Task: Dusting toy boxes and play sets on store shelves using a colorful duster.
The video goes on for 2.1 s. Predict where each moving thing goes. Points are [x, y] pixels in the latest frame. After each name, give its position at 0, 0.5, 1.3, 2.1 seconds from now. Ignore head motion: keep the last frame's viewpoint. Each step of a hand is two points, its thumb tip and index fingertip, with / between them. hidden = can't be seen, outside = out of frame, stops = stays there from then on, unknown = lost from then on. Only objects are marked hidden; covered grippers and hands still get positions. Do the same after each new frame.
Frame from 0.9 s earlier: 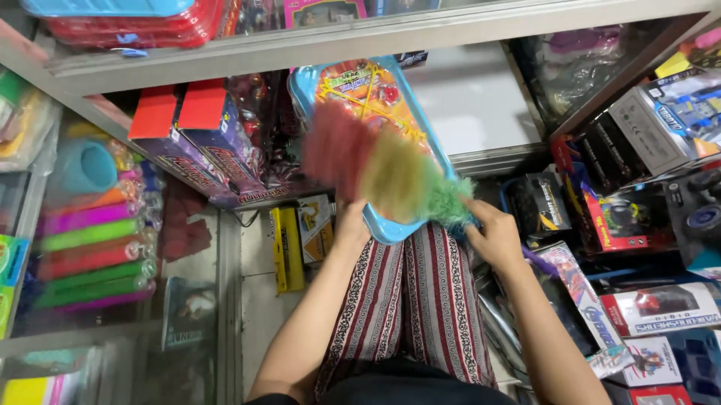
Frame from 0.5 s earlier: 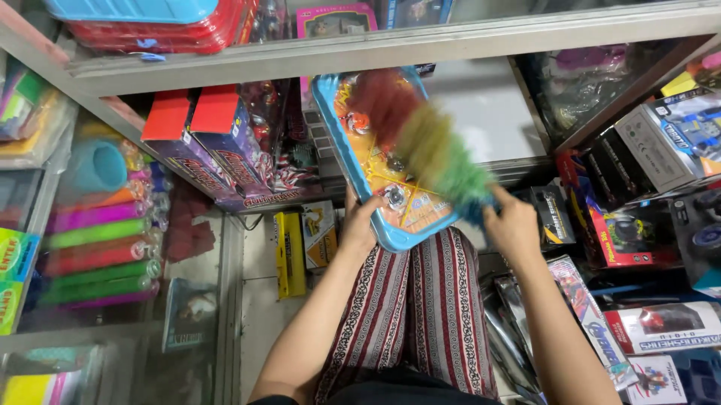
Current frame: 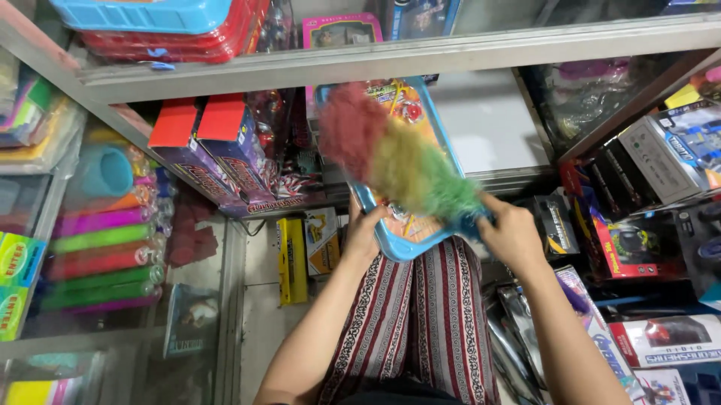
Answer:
blue-rimmed spinning top play set: [397, 164] [389, 164] [369, 165] [372, 168]
multicolored duster: [403, 166] [452, 148] [481, 204] [541, 211]
left hand: [386, 209]/[367, 174] [388, 211]/[371, 175] [373, 211]/[353, 181] [365, 211]/[364, 190]
right hand: [483, 213]/[485, 185] [496, 224]/[499, 197] [550, 268]/[555, 250] [586, 270]/[604, 256]

